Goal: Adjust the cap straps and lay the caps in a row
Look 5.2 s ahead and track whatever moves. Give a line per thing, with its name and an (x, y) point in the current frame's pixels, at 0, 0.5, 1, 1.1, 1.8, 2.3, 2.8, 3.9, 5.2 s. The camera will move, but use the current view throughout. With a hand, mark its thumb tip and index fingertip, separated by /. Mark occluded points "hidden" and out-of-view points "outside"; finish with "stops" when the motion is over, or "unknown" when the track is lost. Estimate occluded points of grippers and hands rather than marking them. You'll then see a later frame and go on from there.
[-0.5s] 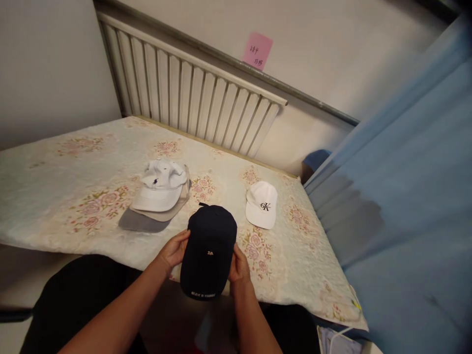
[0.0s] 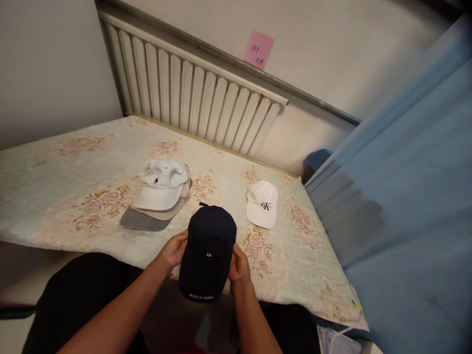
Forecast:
dark navy baseball cap: (209, 251) (208, 252) (209, 258) (212, 258) (225, 254) (224, 238) (223, 258) (212, 263) (213, 270)
left hand: (193, 235)/(198, 228) (193, 233)/(201, 234) (192, 233)/(202, 232) (192, 230)/(203, 229) (205, 221)/(213, 217) (214, 219)/(213, 216) (223, 238)/(219, 236) (218, 245)/(216, 244) (223, 250)/(220, 247)
right hand: (232, 244)/(227, 239) (232, 244)/(227, 238) (238, 247)/(234, 242) (243, 246)/(238, 242) (260, 235)/(256, 233) (251, 221)/(253, 215) (242, 244)/(243, 239) (227, 258)/(224, 246) (223, 250)/(225, 252)

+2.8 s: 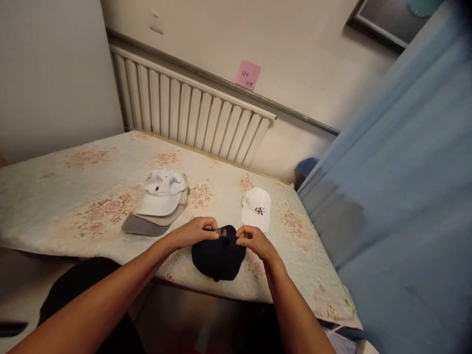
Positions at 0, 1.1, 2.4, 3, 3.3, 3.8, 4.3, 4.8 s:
dark navy baseball cap: (218, 255) (209, 260) (210, 266) (209, 267) (212, 265) (215, 261) stops
left hand: (218, 236)/(215, 235) (214, 243)/(212, 242) (218, 247)/(216, 246) (211, 255)/(215, 247) (220, 255)/(220, 252) (214, 249)/(217, 244) (209, 246)/(209, 240) (208, 249)/(209, 241)
right hand: (236, 242)/(237, 238) (223, 256)/(220, 246) (218, 247)/(220, 249) (221, 249)/(222, 253) (222, 249)/(222, 255) (232, 239)/(229, 233) (228, 238)/(226, 241) (223, 247)/(222, 250)

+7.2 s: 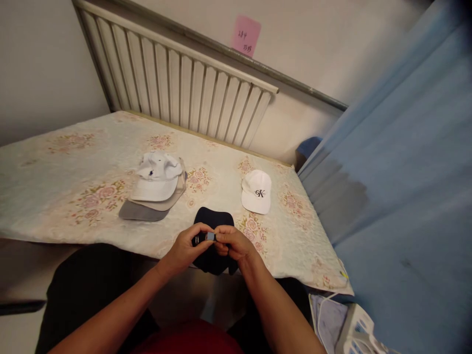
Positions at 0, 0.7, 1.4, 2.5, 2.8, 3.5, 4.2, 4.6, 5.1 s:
left hand: (211, 239)/(213, 234) (212, 241)/(213, 236) (211, 241)/(211, 237) (212, 243)/(212, 238) (209, 242)/(210, 235) (206, 233)/(207, 241) (199, 243)/(194, 250) (197, 242)/(190, 246) (198, 237)/(191, 240)
right hand: (217, 237)/(218, 240) (215, 239)/(216, 241) (216, 238)/(217, 240) (216, 244)/(216, 246) (212, 247)/(209, 238) (208, 246)/(208, 240) (214, 249)/(213, 244) (226, 257)/(222, 245) (235, 242)/(234, 239)

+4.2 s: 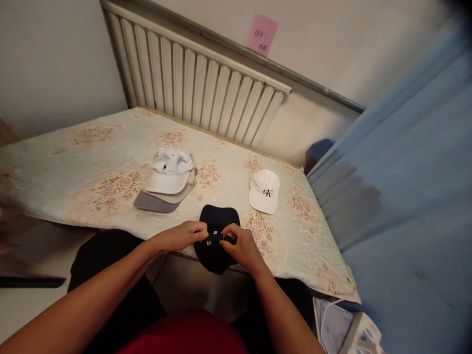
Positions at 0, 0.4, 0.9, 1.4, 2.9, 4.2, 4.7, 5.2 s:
dark navy baseball cap: (217, 240) (218, 240) (222, 238) (221, 240) (219, 243) (245, 201) (235, 194) (232, 202)
left hand: (209, 235)/(203, 241) (207, 234)/(200, 237) (208, 229)/(200, 232) (211, 231)/(205, 234) (212, 240)/(215, 240) (238, 191)/(234, 195) (233, 190)/(235, 181) (225, 188)/(226, 188)
right hand: (223, 242)/(222, 237) (234, 251)/(230, 239) (243, 237)/(242, 234) (230, 237)/(225, 233) (221, 241)/(221, 242) (238, 230)/(234, 222) (229, 224)/(248, 207) (254, 204)/(251, 193)

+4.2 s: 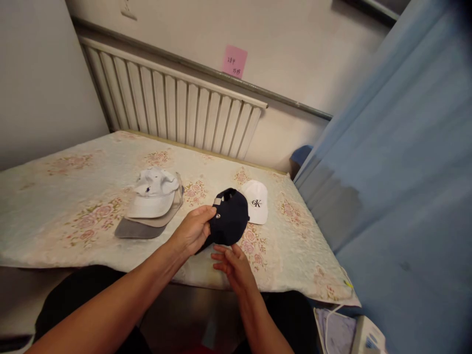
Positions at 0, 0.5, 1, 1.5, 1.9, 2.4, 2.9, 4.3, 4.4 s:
dark navy baseball cap: (228, 218) (220, 211) (218, 220) (213, 226) (212, 228) (208, 230) (208, 232) (207, 236) (208, 236)
left hand: (220, 210)/(217, 214) (216, 209)/(218, 199) (209, 207)/(210, 206) (203, 224)/(199, 226) (203, 230)/(201, 231) (199, 247)/(196, 253) (196, 242)/(192, 236) (200, 248)/(197, 244) (199, 248)/(196, 245)
right hand: (226, 249)/(223, 241) (217, 243)/(236, 222) (241, 219)/(238, 207) (238, 229)/(235, 220) (218, 222)/(213, 229) (212, 224)/(212, 228) (209, 228)/(208, 231) (203, 245)/(203, 233) (201, 245)/(202, 233)

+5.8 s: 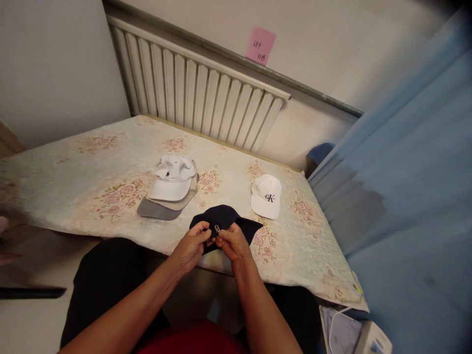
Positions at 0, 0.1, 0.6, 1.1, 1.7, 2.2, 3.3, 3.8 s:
left hand: (213, 231)/(212, 230) (214, 231)/(211, 230) (213, 227)/(209, 235) (212, 232)/(208, 238) (212, 234)/(205, 239) (210, 236)/(205, 240) (208, 232)/(205, 234) (210, 233)/(207, 233)
right hand: (217, 233)/(219, 225) (217, 232)/(220, 224) (217, 232)/(218, 225) (216, 232)/(218, 225) (212, 236)/(215, 227) stops

